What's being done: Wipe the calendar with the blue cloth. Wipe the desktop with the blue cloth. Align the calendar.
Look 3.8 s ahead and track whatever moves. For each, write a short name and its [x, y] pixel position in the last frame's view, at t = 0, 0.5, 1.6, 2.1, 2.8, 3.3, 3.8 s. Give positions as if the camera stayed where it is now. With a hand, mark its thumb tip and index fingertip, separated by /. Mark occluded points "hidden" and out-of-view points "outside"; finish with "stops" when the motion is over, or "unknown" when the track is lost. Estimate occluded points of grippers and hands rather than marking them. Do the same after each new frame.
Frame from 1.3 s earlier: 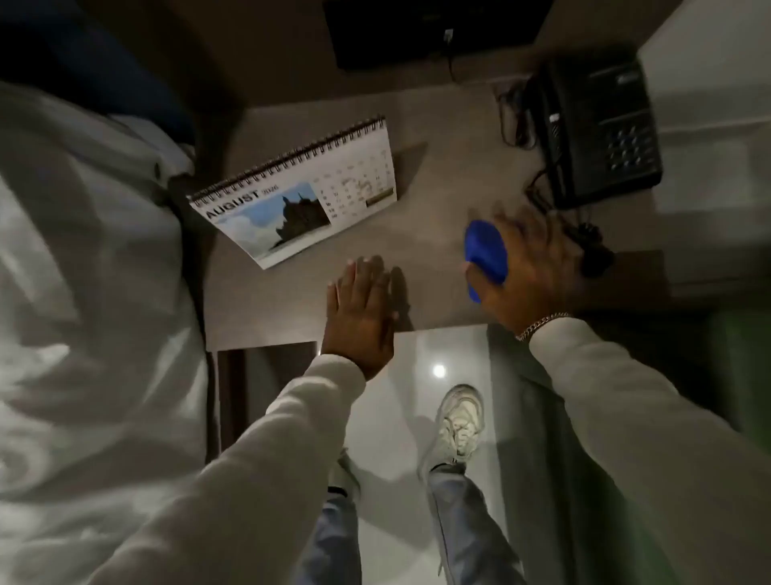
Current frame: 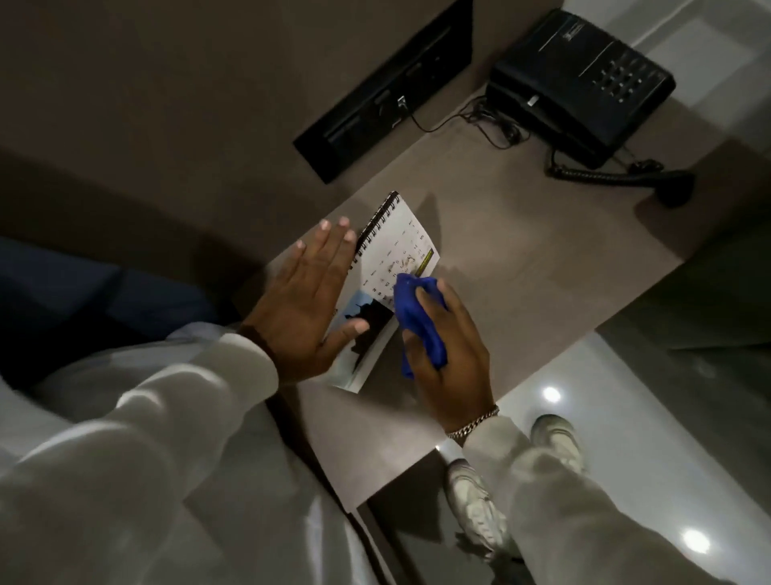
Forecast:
blue cloth: [420, 320] [386, 307] [404, 261] [416, 261] [379, 313] [530, 245] [562, 280]
spiral-bound desk calendar: [375, 287] [378, 266] [369, 281] [368, 282] [375, 277] [380, 289] [371, 300]
left hand: [366, 316]/[349, 234] [374, 318]/[355, 235] [379, 322]/[361, 235] [378, 320]/[360, 236] [374, 321]/[358, 241] [371, 312]/[347, 238] [245, 360]/[284, 361]
right hand: [409, 328]/[425, 282] [356, 319]/[390, 285] [383, 271]/[408, 236] [397, 270]/[423, 238] [374, 322]/[397, 291] [537, 273]/[522, 245] [424, 217]/[415, 165]

